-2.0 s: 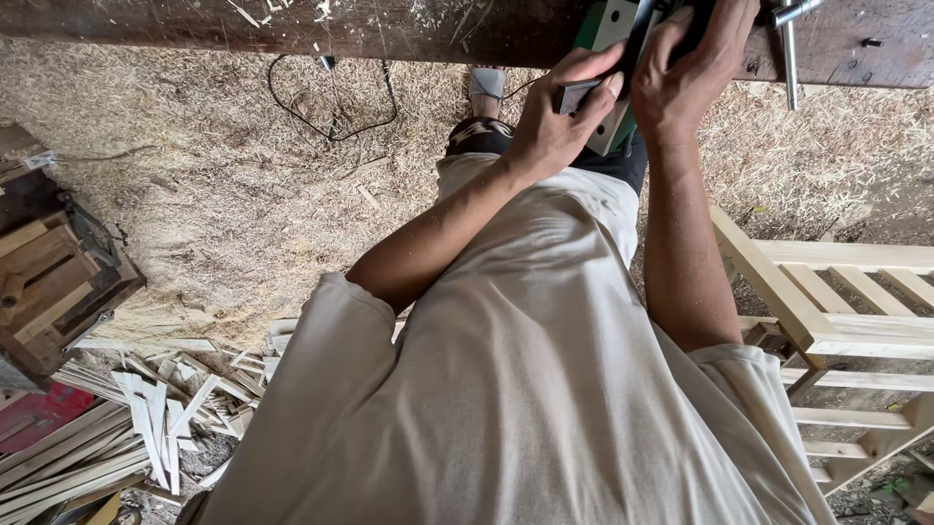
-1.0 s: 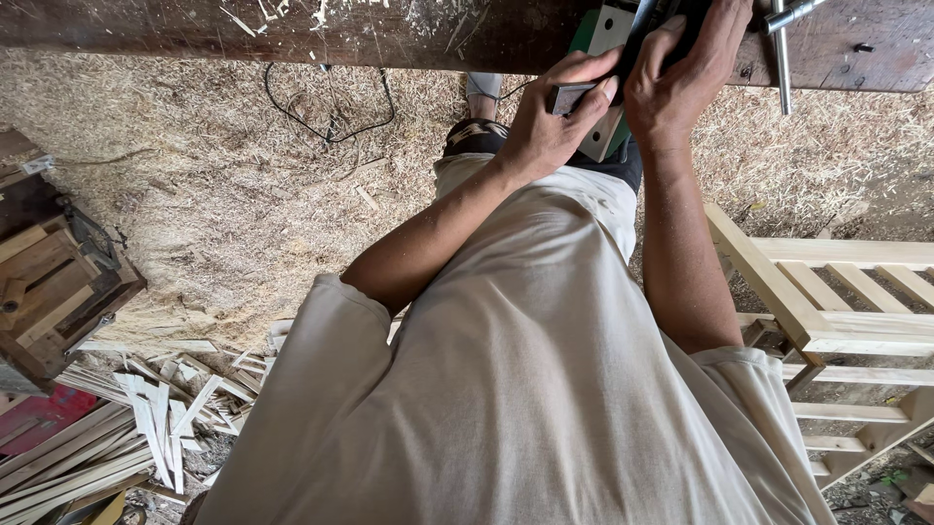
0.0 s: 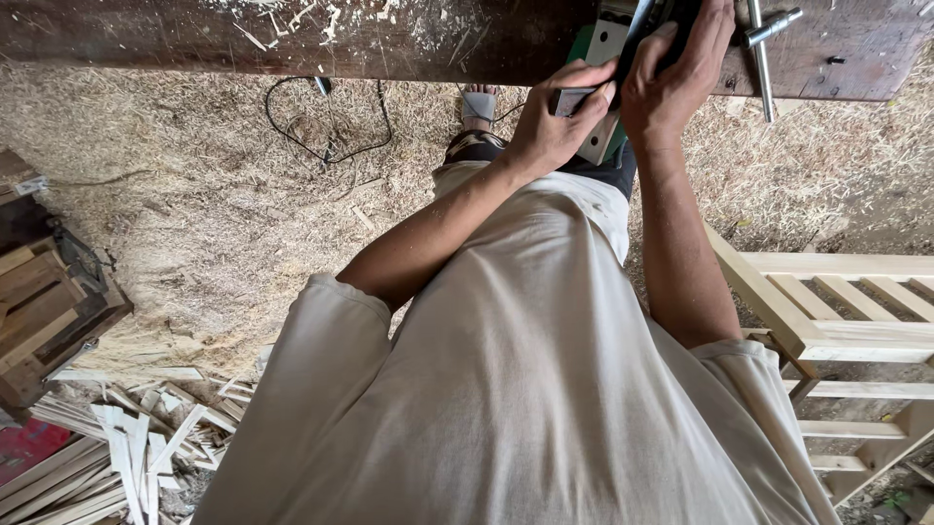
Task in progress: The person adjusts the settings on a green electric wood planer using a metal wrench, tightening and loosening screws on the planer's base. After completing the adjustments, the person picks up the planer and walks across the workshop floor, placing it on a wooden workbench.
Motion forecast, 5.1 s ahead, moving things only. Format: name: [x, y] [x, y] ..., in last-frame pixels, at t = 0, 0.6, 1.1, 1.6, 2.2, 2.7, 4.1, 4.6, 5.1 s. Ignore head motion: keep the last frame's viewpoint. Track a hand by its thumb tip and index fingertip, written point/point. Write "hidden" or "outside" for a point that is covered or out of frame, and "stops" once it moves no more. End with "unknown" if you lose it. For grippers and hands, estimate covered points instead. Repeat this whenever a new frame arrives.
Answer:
green electric planer: [616, 61] [631, 61] [640, 49] [652, 36] [645, 30] [623, 104] [635, 94] [635, 80] [669, 58]
try square with dark handle: [607, 73] [621, 72] [624, 62] [624, 42] [415, 14] [424, 6] stops
metal T-handle socket wrench: [759, 34] [759, 34] [759, 34] [759, 34] [759, 34] [759, 34] [759, 34] [759, 34] outside
left hand: [610, 95]/[617, 65] [624, 91]/[630, 60] [635, 79]/[644, 47] [615, 69]/[623, 28] [391, 45]/[353, 23] [554, 106]/[566, 90] [591, 110]/[574, 70] [598, 28]/outside [643, 8]/outside
right hand: [677, 32]/outside [694, 27]/outside [704, 15]/outside [715, 3]/outside [690, 4]/outside [694, 87]/[686, 64] [696, 84]/[689, 70] [718, 58]/[711, 45] outside

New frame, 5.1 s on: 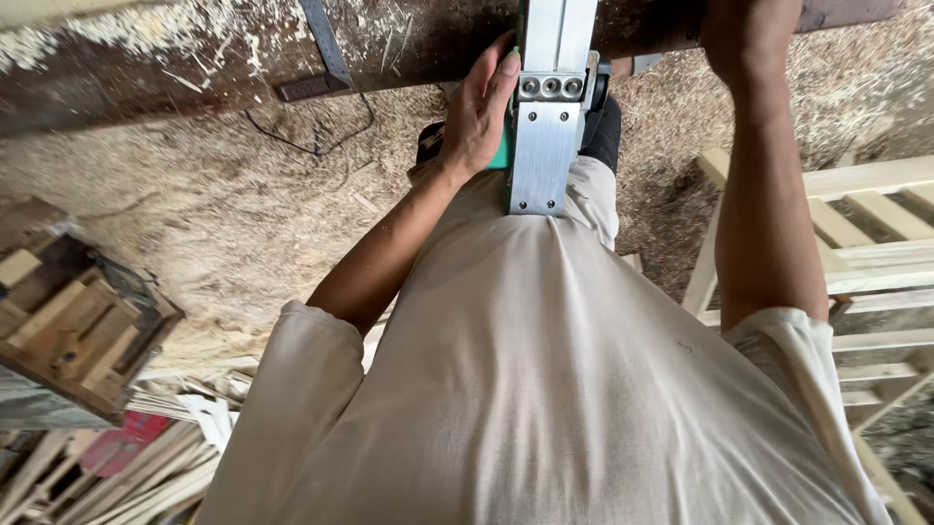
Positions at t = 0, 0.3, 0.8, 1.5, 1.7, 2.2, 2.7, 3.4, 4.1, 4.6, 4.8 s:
green electric planer: [550, 99] [554, 88] [549, 78] [551, 77] [553, 77] [555, 77] [549, 71] [544, 67] [553, 68] [544, 62] [544, 65]
metal T-handle socket wrench: [672, 29] [678, 15] [617, 71] [613, 62] [611, 61] [603, 53] [578, 64] [581, 59] [576, 57] [559, 42] [550, 39]
left hand: [508, 66]/[515, 30] [513, 53]/[515, 17] [509, 42]/[513, 9] [529, 52]/[514, 10] [532, 54]/[514, 13] [538, 57]/[513, 10] [532, 56]/[507, 7] [526, 49]/outside stops
right hand: outside [671, 32]/[670, 25] [628, 94]/[590, 108] [626, 86]/[587, 101] [624, 86]/[585, 100] [618, 76]/[580, 92] [580, 79]/[572, 68] [598, 52]/[584, 47] [583, 79]/[547, 92] [579, 72]/[541, 85] [583, 71]/[553, 82]

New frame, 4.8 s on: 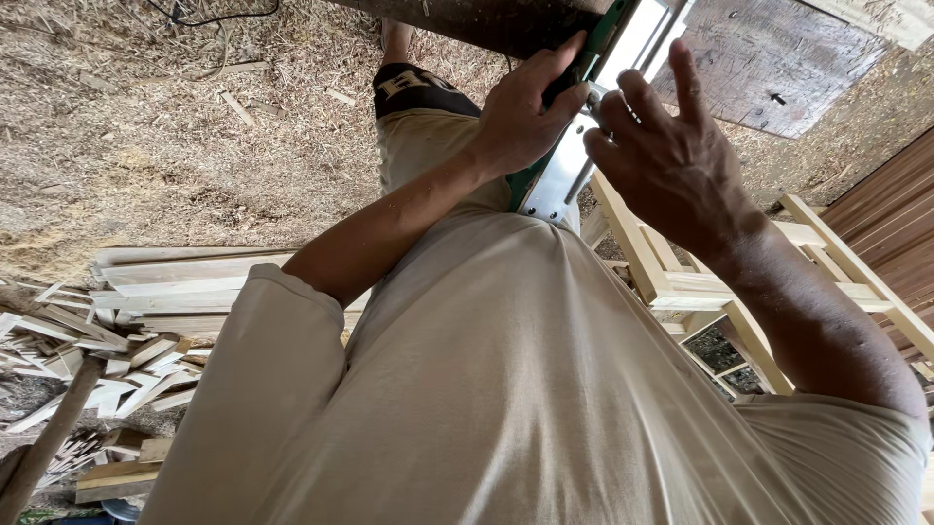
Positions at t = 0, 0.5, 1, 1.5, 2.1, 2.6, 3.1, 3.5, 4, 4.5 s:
metal T-handle socket wrench: [620, 109] [613, 115] [625, 127] [608, 106] [600, 139] [616, 111] [610, 107] [651, 136] [641, 121] [627, 132]
right hand: [630, 145]/[603, 145] [595, 123]/[596, 113] [619, 137]/[591, 140] [613, 137]/[596, 139] [583, 152]/[580, 140] [617, 136]/[582, 132] [590, 115]/[582, 112] [637, 142]/[619, 147] [636, 138]/[608, 139] [606, 136]/[604, 126]

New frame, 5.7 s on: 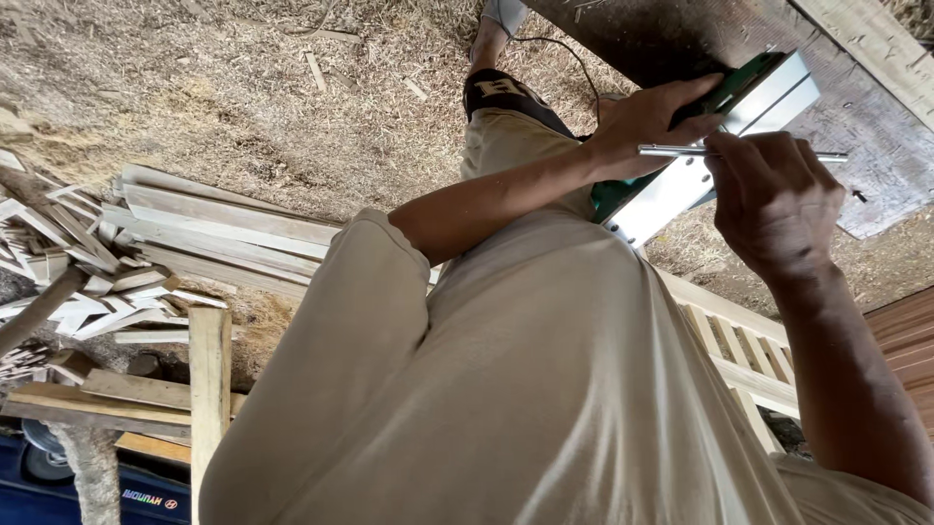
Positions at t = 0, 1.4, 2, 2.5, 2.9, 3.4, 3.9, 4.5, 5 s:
green electric planer: [698, 150] [707, 166] [697, 165] [716, 168] [712, 174] [717, 164] [744, 176] [712, 182] [709, 176]
metal T-handle socket wrench: [741, 153] [760, 188] [735, 175] [751, 179] [760, 210] [758, 194] [770, 196] [747, 202] [764, 173]
left hand: [719, 124]/[713, 72] [715, 143]/[720, 85] [693, 151]/[704, 89] [711, 150]/[721, 91] [714, 152]/[723, 95] [722, 149]/[731, 91] [749, 161]/[761, 99] [705, 157]/[720, 101] [706, 153]/[718, 97]
right hand: [714, 149]/[714, 146] [742, 188]/[723, 191] [730, 182]/[733, 179] [747, 183]/[727, 193] [705, 221]/[725, 210] [707, 196]/[731, 196] [738, 178]/[751, 183] [712, 201]/[712, 196] [729, 178]/[705, 177]

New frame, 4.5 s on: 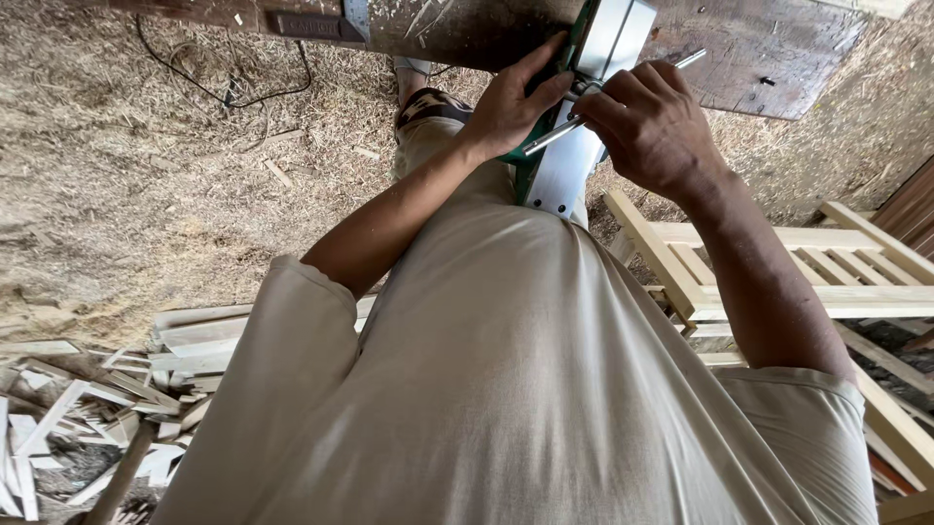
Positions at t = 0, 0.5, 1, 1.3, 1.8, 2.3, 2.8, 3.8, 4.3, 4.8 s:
green electric planer: [582, 102] [582, 99] [586, 97] [586, 95] [584, 109] [584, 118] [589, 115] [609, 126] stops
metal T-handle socket wrench: [610, 104] [611, 74] [614, 72] [620, 73] [663, 104] [646, 111] [644, 110] [733, 64] hidden hidden
left hand: [565, 84]/[563, 36] [568, 81]/[562, 33] [575, 69]/[565, 26] [577, 66]/[570, 24] [571, 80]/[567, 38] [590, 91]/[579, 40] [604, 92]/[593, 40] [623, 111]/[603, 43] outside outside
right hand: [582, 116]/[581, 112] [587, 92]/[568, 99] [557, 141]/[583, 102] [553, 133]/[595, 98] [621, 114]/[628, 105] [628, 112]/[636, 110] [612, 120]/[611, 92] [709, 63]/[735, 39] unknown

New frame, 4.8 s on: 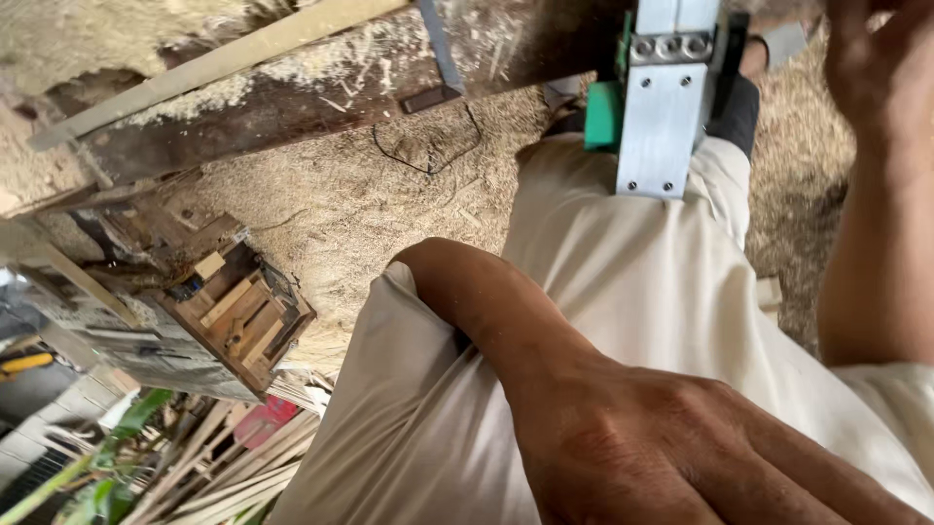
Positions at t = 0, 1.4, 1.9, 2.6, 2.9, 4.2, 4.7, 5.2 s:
green electric planer: [665, 66] [666, 63] [672, 64] [667, 63] [667, 63] [664, 69] [665, 73] [670, 84]
left hand: outside [658, 40]/[643, 11] [666, 31]/[644, 3] [665, 37]/[658, 20] [667, 38]/[661, 25] [657, 33]/[650, 17] [659, 20]/outside [661, 25]/[661, 1]
right hand: [812, 20]/[817, 10] [694, 34]/[690, 41] [706, 35]/[699, 38] [693, 35]/[699, 46] [690, 35]/[728, 53] [672, 37]/[712, 48] [683, 24]/[714, 28] [684, 45]/[704, 21]

